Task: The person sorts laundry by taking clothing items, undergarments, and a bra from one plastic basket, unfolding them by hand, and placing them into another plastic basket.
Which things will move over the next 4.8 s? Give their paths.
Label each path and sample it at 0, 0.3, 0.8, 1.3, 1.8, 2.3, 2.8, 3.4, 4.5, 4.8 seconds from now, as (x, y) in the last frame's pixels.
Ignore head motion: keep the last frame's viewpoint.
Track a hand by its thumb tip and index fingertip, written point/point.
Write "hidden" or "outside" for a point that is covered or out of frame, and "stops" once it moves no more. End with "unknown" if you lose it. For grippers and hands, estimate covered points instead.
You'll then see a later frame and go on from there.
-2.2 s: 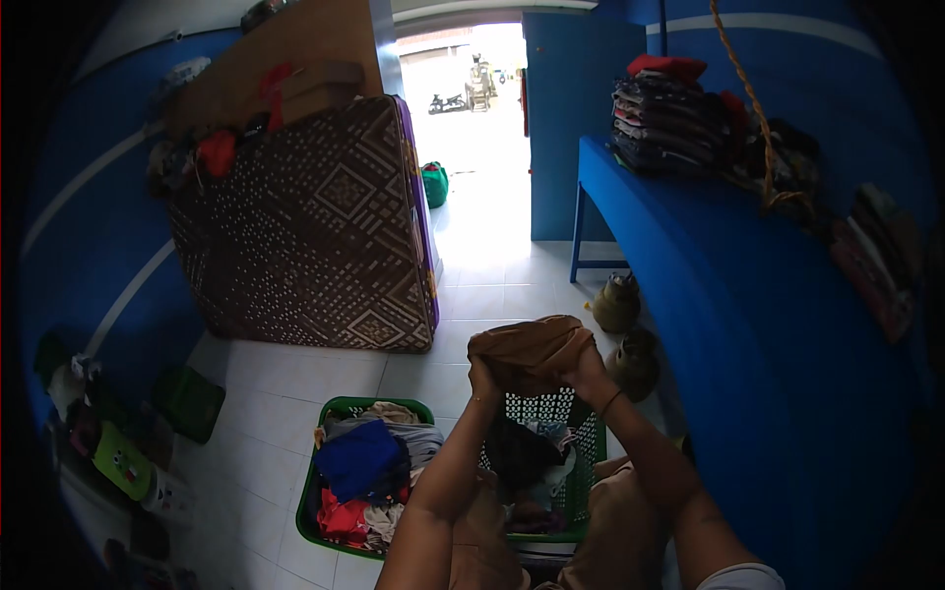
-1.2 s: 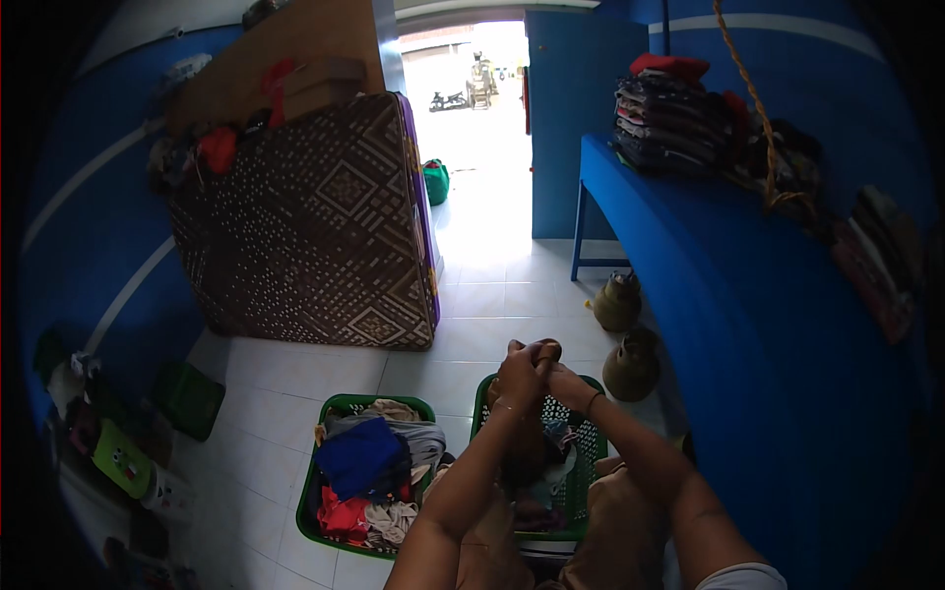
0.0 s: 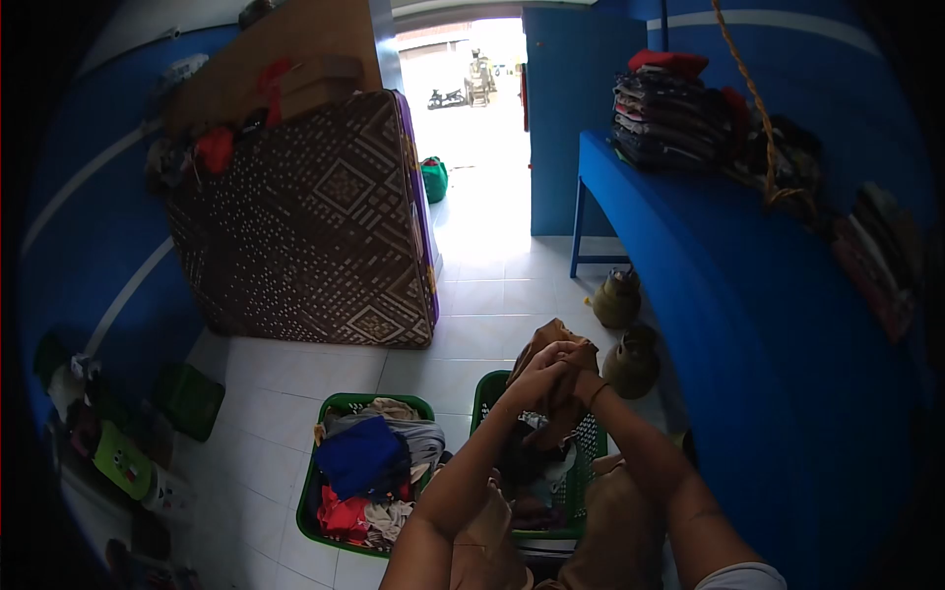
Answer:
brown garment: (560, 381) (567, 385) (565, 377) (562, 374) (568, 373) (568, 388) (574, 383) (551, 383) (540, 357) (556, 395)
left hand: (571, 362)/(578, 351) (580, 369)/(585, 355) (565, 368)/(570, 363) (574, 386)/(582, 384) (565, 369)/(571, 360) (574, 383)/(581, 379) (565, 374)/(566, 372) (491, 331)/(504, 331) (554, 362)/(546, 363) (528, 399)/(508, 398)
right hand: (539, 365)/(534, 346) (540, 365)/(536, 346) (536, 362)/(531, 342) (546, 369)/(540, 348) (546, 360)/(539, 339) (548, 355)/(539, 334) (550, 347)/(540, 336) (582, 348)/(570, 348) (545, 372)/(537, 365) (567, 355)/(566, 346)

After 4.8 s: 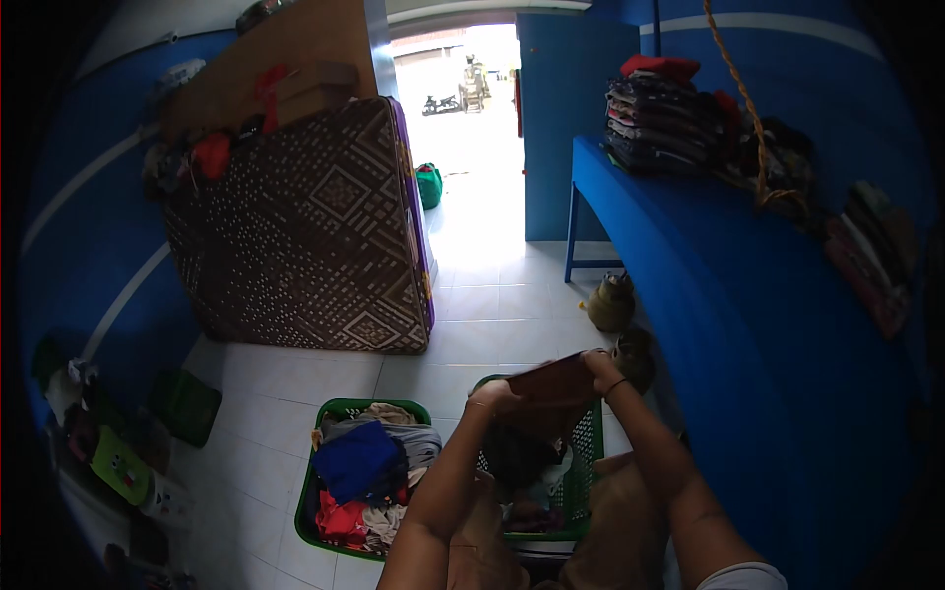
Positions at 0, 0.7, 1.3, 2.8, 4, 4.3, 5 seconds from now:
brown garment: (551, 397) (532, 361) (540, 432) (506, 394) (345, 513) stops
left hand: (523, 401)/(503, 401) (506, 409)/(496, 395) (496, 403)/(489, 398) (491, 365)/(485, 354) (405, 542)/(396, 536) (377, 550)/(372, 543) (368, 474)/(363, 462)
right hand: (561, 357)/(560, 349) (561, 407)/(564, 393) (579, 361)/(594, 374) (552, 347)/(532, 362) (600, 377)/(598, 381) (598, 386)/(598, 390) (594, 414)/(597, 414)

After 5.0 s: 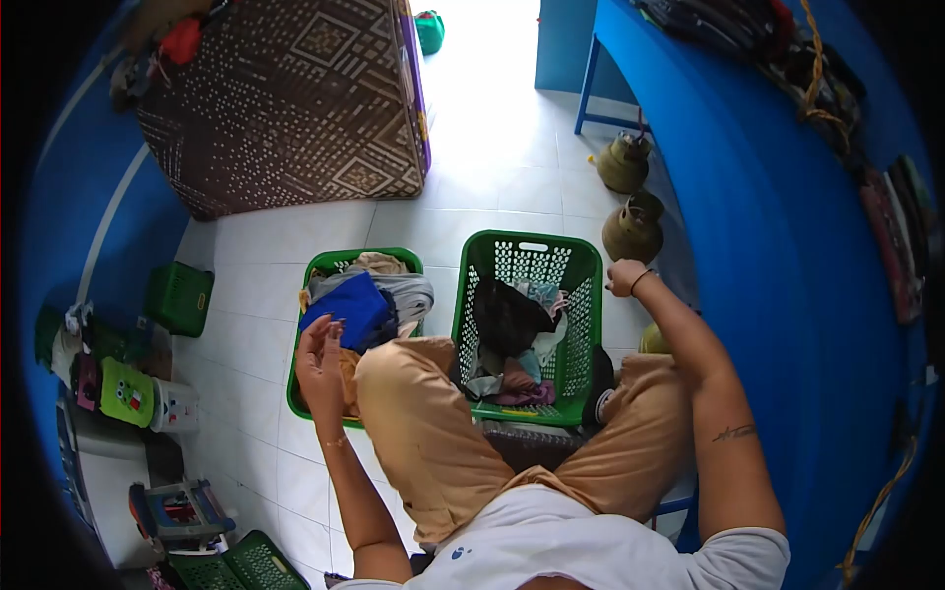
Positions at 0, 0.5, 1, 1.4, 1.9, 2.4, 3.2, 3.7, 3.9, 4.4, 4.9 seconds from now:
black garment with straps: (506, 316) (506, 316) (507, 305) (511, 292) (589, 276) (506, 215) (550, 243) (556, 254) (540, 271) (563, 236) (577, 249)
left hand: (342, 343)/(337, 328) (422, 324)/(424, 310) (431, 327)/(433, 314) (444, 329)/(445, 315) (535, 270)/(541, 220) (502, 173)/(513, 181) (537, 214)/(540, 180) (545, 204)/(530, 204) (532, 191)/(516, 210) (584, 196)/(576, 209) (592, 213)/(581, 210)
right hand: (601, 278)/(605, 279) (528, 316)/(530, 317) (474, 329)/(480, 328) (516, 265)/(520, 279) (580, 188)/(584, 208) (530, 254)/(525, 197) (573, 194)/(561, 208) (585, 194)/(574, 194) (582, 190)/(578, 180) (558, 216)/(546, 200) (569, 213)/(561, 190)

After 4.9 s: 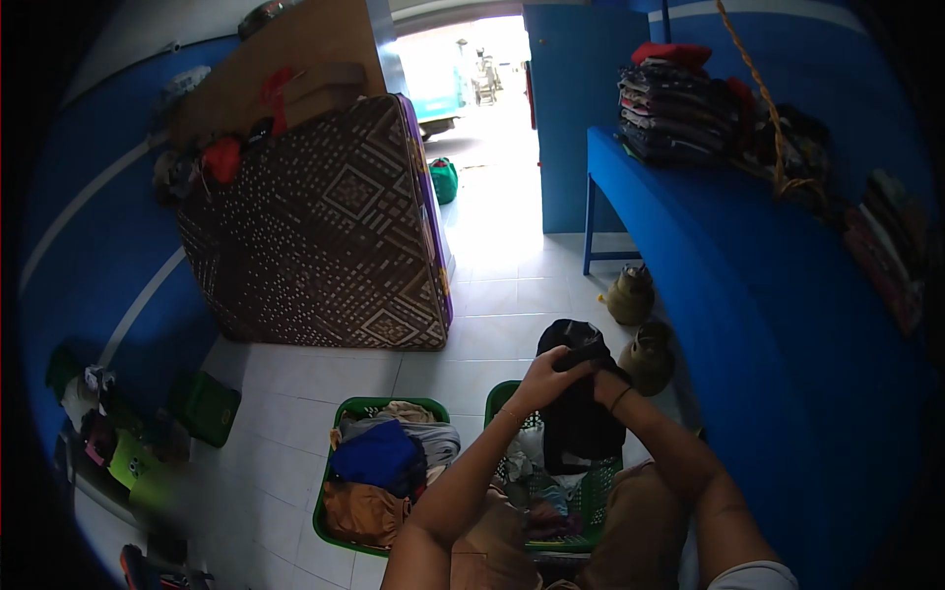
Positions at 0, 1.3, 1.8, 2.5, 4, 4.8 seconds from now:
black garment with straps: (580, 395) (561, 405) (560, 434) (555, 455) (573, 377) (573, 390)
left hand: (588, 365)/(581, 363) (510, 376)/(498, 386) (547, 386)/(543, 380) (545, 386)/(541, 377) (556, 352)/(567, 363) (540, 347)/(555, 356)
right hand: (573, 364)/(565, 345) (572, 356)/(569, 362) (547, 386)/(567, 397) (548, 425)/(570, 430) (565, 380)/(554, 363) (568, 389)/(559, 373)

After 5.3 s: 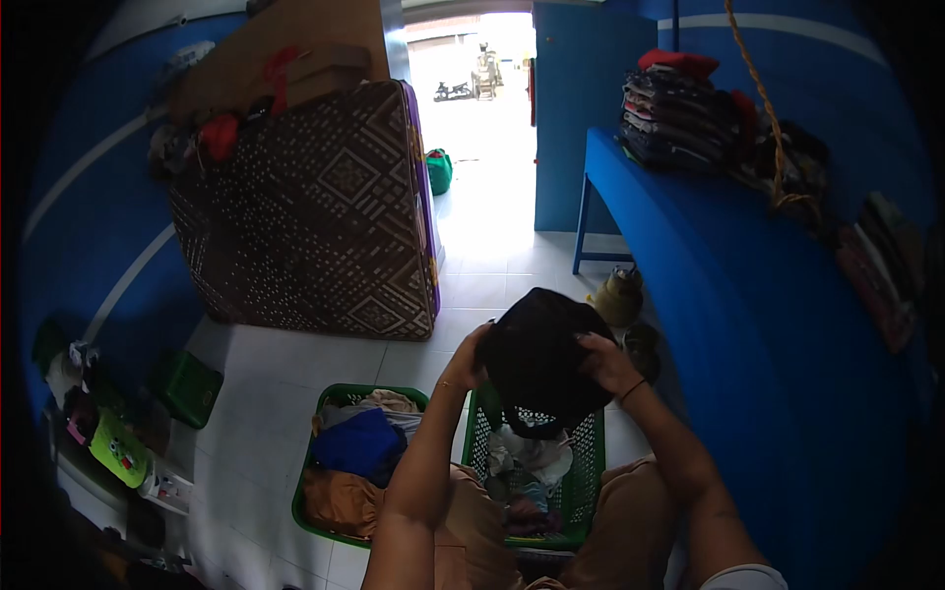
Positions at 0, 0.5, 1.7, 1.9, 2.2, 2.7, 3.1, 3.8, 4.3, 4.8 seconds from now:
black garment with straps: (545, 358) (543, 362) (519, 376) (520, 377) (527, 378) (527, 381) (509, 376) (532, 338) (527, 354) (504, 358)
left hand: (487, 325)/(502, 332) (488, 340)/(502, 337) (474, 329)/(503, 317) (476, 337)/(500, 325) (488, 344)/(507, 335) (502, 349)/(514, 338) (482, 340)/(498, 329) (486, 345)/(509, 339) (459, 312)/(510, 308) (464, 318)/(507, 305)
right hand: (577, 348)/(575, 350) (618, 315)/(610, 318) (589, 324)/(580, 320) (576, 341)/(567, 337) (564, 350)/(564, 352) (549, 363)/(555, 352) (541, 376)/(539, 362) (599, 322)/(588, 319) (597, 314)/(566, 328) (549, 381)/(560, 375)

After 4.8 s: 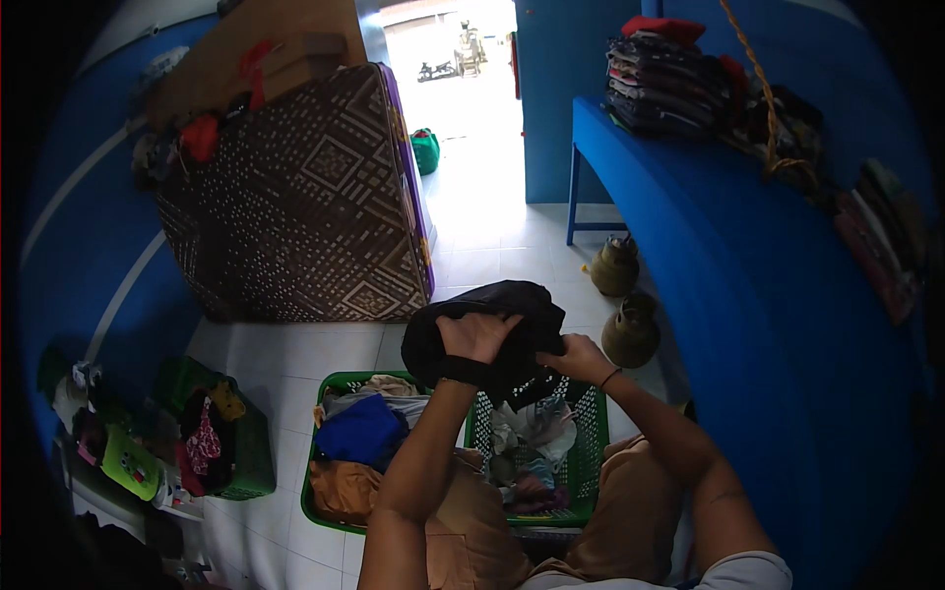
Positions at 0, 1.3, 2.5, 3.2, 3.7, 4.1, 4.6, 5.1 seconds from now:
black garment with straps: (495, 336) (555, 345) (526, 372) (506, 353) (479, 361) (470, 361) (304, 391) (342, 485)
left hand: (451, 298)/(494, 281) (456, 310)/(485, 323) (514, 323)/(512, 317) (457, 306)/(469, 301) (403, 308)/(419, 306) (368, 318)/(382, 318) (242, 370)/(248, 366) (396, 480)/(396, 476)
right hand: (543, 357)/(555, 351) (607, 309)/(610, 313) (536, 335)/(536, 343) (543, 346)/(544, 361) (580, 346)/(579, 359) (591, 359)/(590, 365) (595, 363)/(593, 366) (585, 378)/(583, 380)

